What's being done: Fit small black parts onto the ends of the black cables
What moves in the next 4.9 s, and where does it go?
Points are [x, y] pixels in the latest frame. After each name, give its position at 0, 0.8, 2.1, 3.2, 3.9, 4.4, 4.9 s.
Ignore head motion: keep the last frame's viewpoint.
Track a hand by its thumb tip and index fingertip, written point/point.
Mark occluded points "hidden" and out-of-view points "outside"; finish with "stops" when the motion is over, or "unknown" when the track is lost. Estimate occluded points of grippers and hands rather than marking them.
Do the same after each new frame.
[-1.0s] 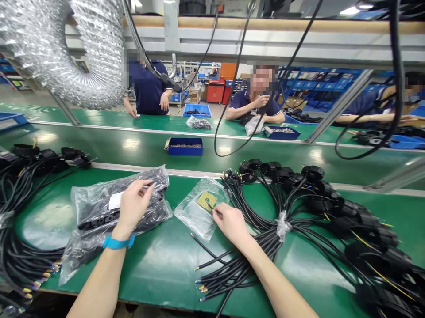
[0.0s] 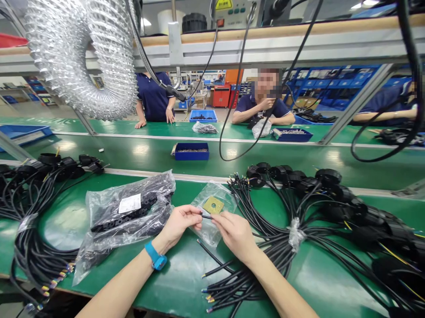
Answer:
black cable: [211, 217] [210, 226] [211, 224] [232, 181] hidden hidden hidden
black cable: [217, 269] [217, 269] [217, 269] [217, 269] [214, 268] [223, 210] [220, 211]
small black ring part: [201, 213] [203, 223] [206, 223] [228, 177] hidden hidden hidden
left hand: [203, 218]/[202, 212] [205, 229]/[205, 225] [208, 228]/[208, 224] [173, 196]/[172, 197] [148, 202]/[150, 205] [156, 193]/[154, 190] [188, 203]/[191, 202]
right hand: [216, 223]/[212, 217] [212, 227]/[211, 232] [210, 225]/[212, 234] [228, 183]/[228, 182] [216, 274]/[219, 268] [223, 210]/[220, 206] [221, 216]/[218, 213]

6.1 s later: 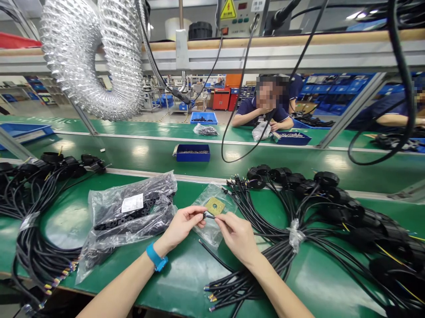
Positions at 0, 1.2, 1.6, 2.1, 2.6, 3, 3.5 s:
black cable: [215, 217] [220, 227] [219, 220] [218, 228] [218, 222] [217, 221] [218, 226]
small black ring part: [205, 214] [213, 225] [210, 217] [211, 226] [212, 221] [211, 218] [212, 224]
left hand: [204, 215]/[207, 210] [211, 228]/[212, 227] [208, 220]/[207, 216] [210, 229]/[212, 226] [212, 226]/[211, 216] [211, 224]/[210, 217] [211, 229]/[213, 225]
right hand: [219, 221]/[216, 220] [215, 224]/[215, 235] [214, 222]/[212, 220] [216, 226]/[215, 234] [216, 222]/[214, 226] [215, 224]/[211, 221] [215, 225]/[217, 235]

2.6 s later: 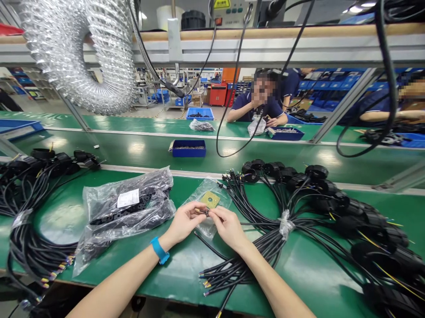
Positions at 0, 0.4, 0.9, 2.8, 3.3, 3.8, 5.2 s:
left hand: [207, 218]/[207, 208] [206, 216]/[206, 209] [206, 220]/[208, 216] [150, 191]/[155, 191] [154, 189]/[153, 187] [160, 183]/[161, 183] [197, 207]/[201, 201]
right hand: [211, 214]/[209, 218] [210, 216]/[207, 214] [210, 217]/[212, 226] unknown

